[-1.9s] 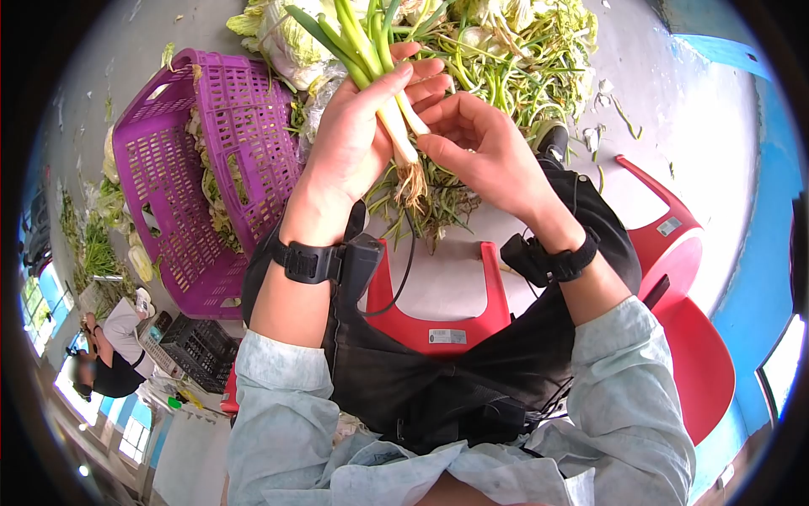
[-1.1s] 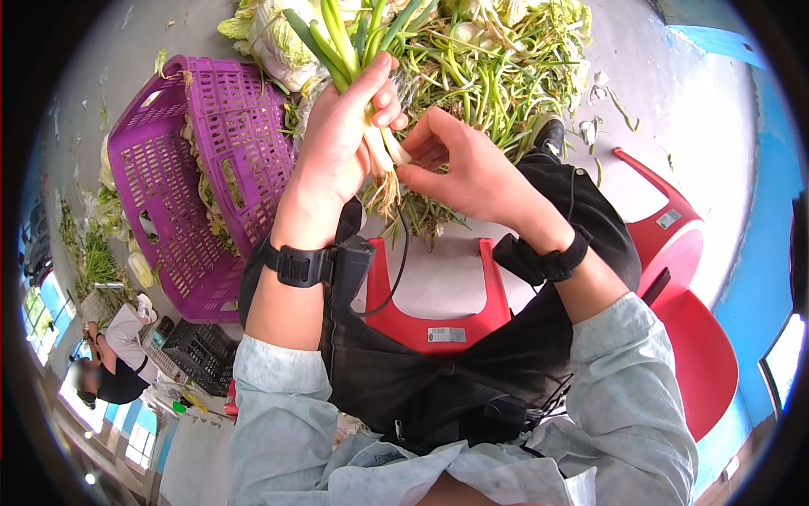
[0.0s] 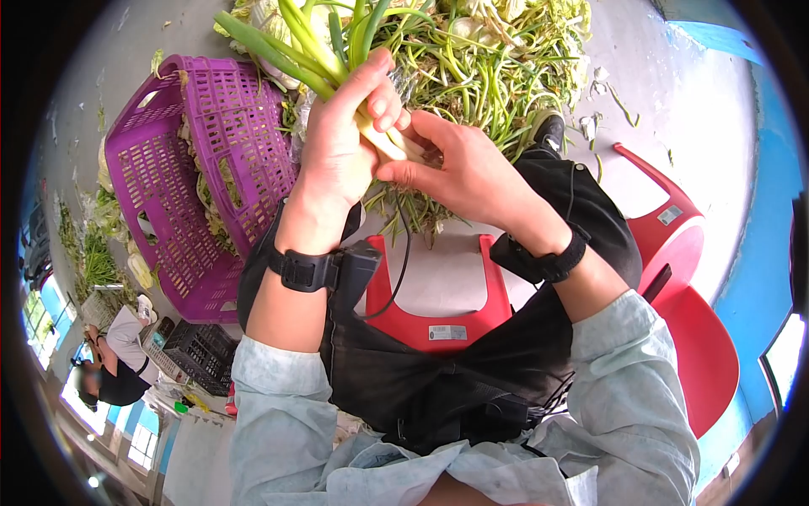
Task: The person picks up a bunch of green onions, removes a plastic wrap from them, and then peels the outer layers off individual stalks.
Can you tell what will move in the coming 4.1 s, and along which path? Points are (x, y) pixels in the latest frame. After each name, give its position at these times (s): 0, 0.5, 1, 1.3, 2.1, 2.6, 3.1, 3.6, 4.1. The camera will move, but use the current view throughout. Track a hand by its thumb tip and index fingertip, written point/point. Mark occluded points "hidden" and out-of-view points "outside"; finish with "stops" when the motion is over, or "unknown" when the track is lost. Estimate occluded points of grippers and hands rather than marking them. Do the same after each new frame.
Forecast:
bunch of green onions: (353, 91) (355, 88) (332, 93) (319, 88) (340, 91) (392, 89) (419, 100) (403, 101) (458, 118)
single green onion: hidden hidden hidden hidden (495, 70) (442, 83) (440, 87) hidden hidden
left hand: (379, 54)/(389, 68) (374, 46)/(371, 86) (360, 42)/(352, 87) (347, 37)/(342, 83) (375, 56)/(376, 95) (419, 68)/(440, 71) (451, 86)/(467, 85) (439, 93)/(447, 84) (464, 158)/(473, 138)
right hand: (384, 176)/(409, 148) (396, 186)/(417, 159) (435, 180)/(446, 178) (475, 136)/(480, 128) (484, 89)/(494, 79) (444, 103)/(446, 76) (444, 115)/(439, 93) (451, 90)/(461, 69) (424, 121)/(437, 103)

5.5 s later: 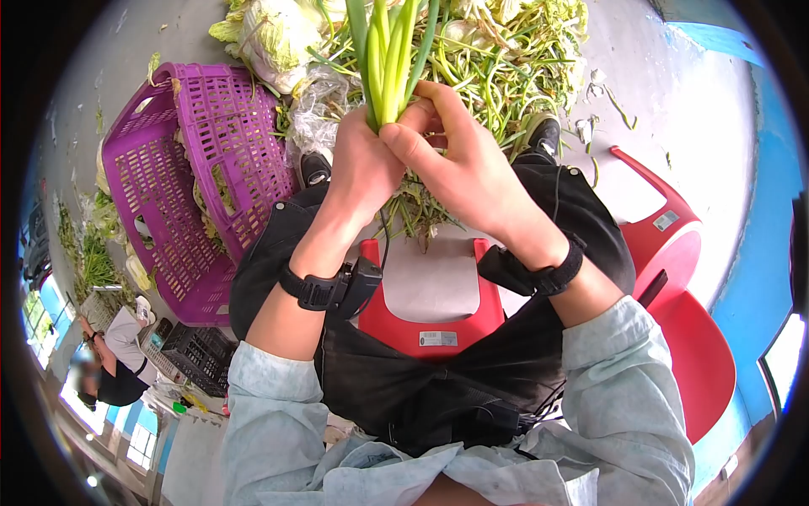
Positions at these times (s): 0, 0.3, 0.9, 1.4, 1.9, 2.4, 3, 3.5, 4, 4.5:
bunch of green onions: (386, 120) (348, 112) (292, 105) (314, 101) (275, 114) (273, 106) (271, 105) (318, 104) (368, 95) (384, 104)
single green onion: hidden hidden hidden hidden hidden hidden (460, 94) (408, 80) (397, 100) hidden
left hand: (428, 100)/(434, 109) (384, 82)/(389, 105) (335, 65)/(327, 101) (357, 69)/(349, 95) (312, 78)/(315, 102) (292, 75)/(301, 122) (294, 76)/(304, 122) (349, 79)/(365, 97) (386, 63)/(407, 73) (407, 81)/(415, 88)
right hand: (391, 136)/(410, 98) (383, 153)/(395, 112) (369, 221)/(366, 202) (388, 199)/(384, 186) (444, 143)/(447, 142) (426, 102)/(431, 90) (449, 84)/(447, 79) (433, 106)/(419, 84) (425, 171)/(410, 158) (440, 192)/(438, 184)

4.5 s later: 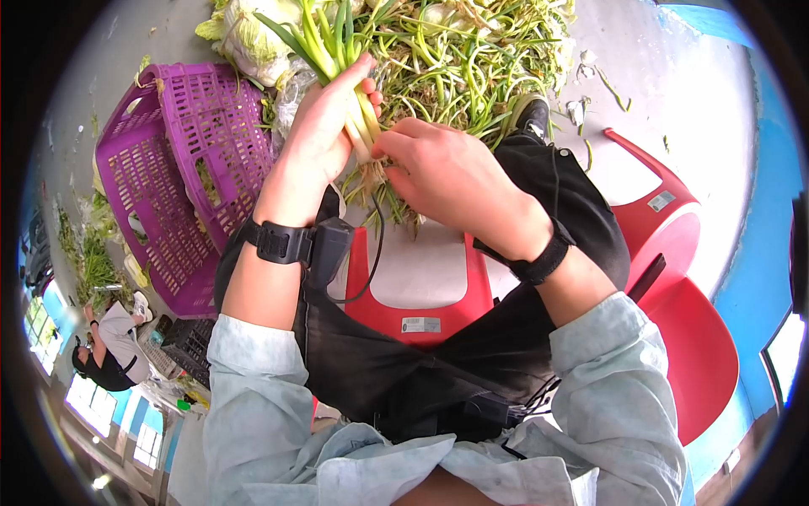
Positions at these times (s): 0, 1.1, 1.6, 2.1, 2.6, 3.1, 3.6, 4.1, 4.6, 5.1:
bunch of green onions: (344, 83) (388, 97) (394, 93) (378, 96) (400, 102) (395, 89) (383, 90) (358, 94) (293, 82) (281, 84)
left hand: (364, 59)/(375, 66) (413, 125)/(413, 109) (418, 117)/(413, 99) (421, 100)/(420, 112) (431, 138)/(440, 128) (410, 117)/(424, 104) (401, 122)/(413, 121) (386, 101)/(391, 109) (324, 55)/(324, 75) (313, 55)/(313, 78)
right hand: (399, 165)/(396, 157) (368, 90)/(370, 87) (393, 60)/(377, 57) (382, 51)/(366, 50) (364, 88)/(368, 98) (360, 91)/(370, 93) (357, 90)/(370, 100) (363, 86)/(381, 64) (469, 116)/(472, 117) (459, 104)/(469, 87)

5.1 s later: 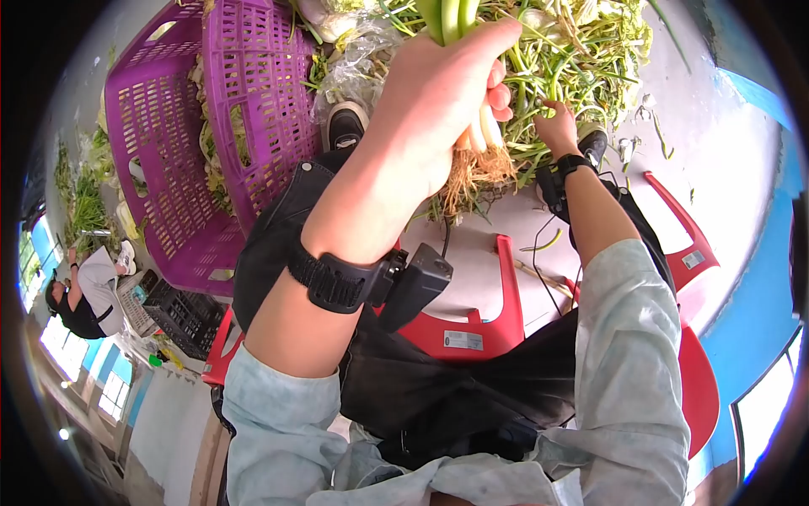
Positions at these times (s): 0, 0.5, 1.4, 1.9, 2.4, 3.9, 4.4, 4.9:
bunch of green onions: (453, 40) (459, 32) (503, 57) (555, 100) (516, 66) (575, 104) (555, 100) (549, 97)
single green onion: (554, 89) (565, 97) (576, 117) (596, 83) (556, 39) hidden hidden hidden
left hand: (522, 29)/(503, 54) (531, 28)/(514, 51) (549, 66)/(528, 61) (601, 122)/(576, 125) (563, 66)/(555, 70) (575, 155)/(585, 119) (565, 142)/(566, 123) (586, 129)/(572, 142)
right hand: (537, 117)/(548, 103) (553, 97)/(564, 96) (590, 134)/(588, 110) (659, 91)/(656, 76) (616, 89)/(611, 81) (551, 101)/(535, 89) (529, 103)/(523, 91) (571, 71)/(548, 104)

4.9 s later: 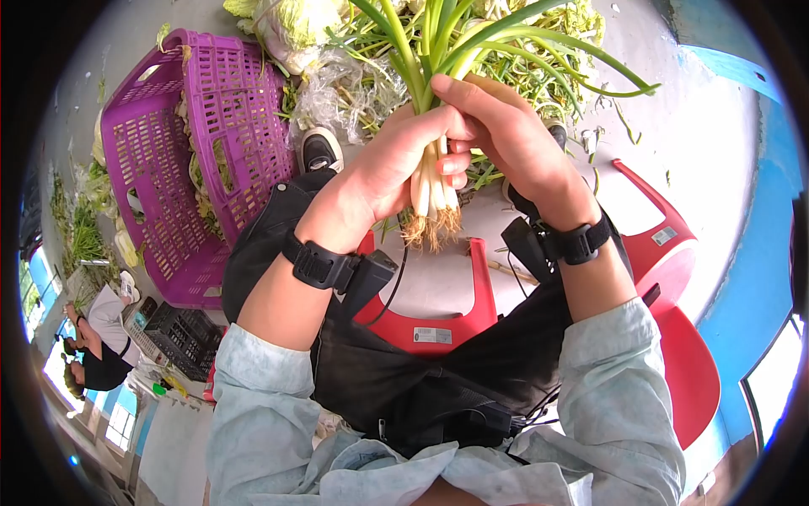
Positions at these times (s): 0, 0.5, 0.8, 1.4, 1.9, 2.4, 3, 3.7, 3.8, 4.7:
bunch of green onions: (432, 104) (429, 107) (452, 100) (454, 100) (433, 103) (255, 72) (221, 91) (319, 85) (341, 85) (474, 95)
clear plastic wrap: (382, 83) (382, 83) (382, 83) (382, 83) (382, 83) hidden hidden (425, 103) (428, 137) (504, 133)
left hand: (470, 121)/(458, 135) (467, 123)/(471, 123) (467, 131)/(471, 105) (469, 140)/(480, 117) (458, 117)/(457, 109) (283, 31)/(293, 51) (221, 43)/(239, 59) (370, 57)/(360, 78) (394, 63)/(383, 82) (446, 67)/(496, 105)
right hand: (446, 77)/(438, 108) (435, 84)/(427, 104) (423, 97)/(425, 103) (435, 102)/(420, 97) (428, 122)/(413, 97) (410, 91)/(408, 91) (397, 90)/(394, 85) (502, 93)/(505, 87) (503, 99)/(505, 89) (533, 81)/(526, 79)

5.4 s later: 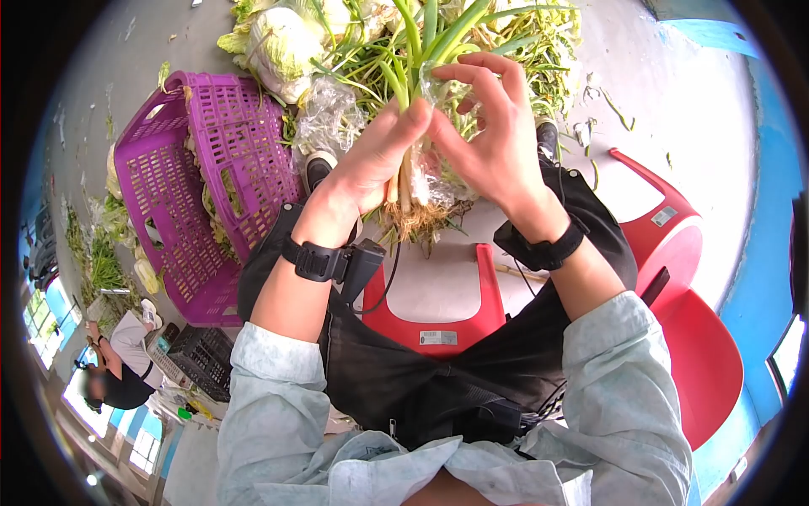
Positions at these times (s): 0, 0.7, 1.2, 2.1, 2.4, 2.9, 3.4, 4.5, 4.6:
bunch of green onions: (415, 111) (422, 105) (401, 87) (452, 99) (487, 78) (473, 84) (481, 80) (420, 84) (411, 87)
clear plastic wrap: (436, 133) (429, 119) (419, 97) (421, 96) (454, 81) (425, 88) (427, 80) (421, 92) (413, 95)
left hand: (413, 92)/(453, 104) (422, 113)/(445, 122) (393, 97)/(423, 99) (461, 127)/(437, 75) (422, 90)/(397, 65) (411, 82)/(430, 84) (399, 68)/(407, 76) (432, 94)/(431, 91) (431, 97)/(437, 97)
right hand: (433, 115)/(448, 73) (441, 104)/(456, 70) (443, 96)/(447, 85) (443, 92)/(442, 95) (480, 63)/(468, 67) (464, 71)/(447, 73) (462, 70)/(462, 75) (428, 114)/(420, 85) (424, 116)/(418, 80)

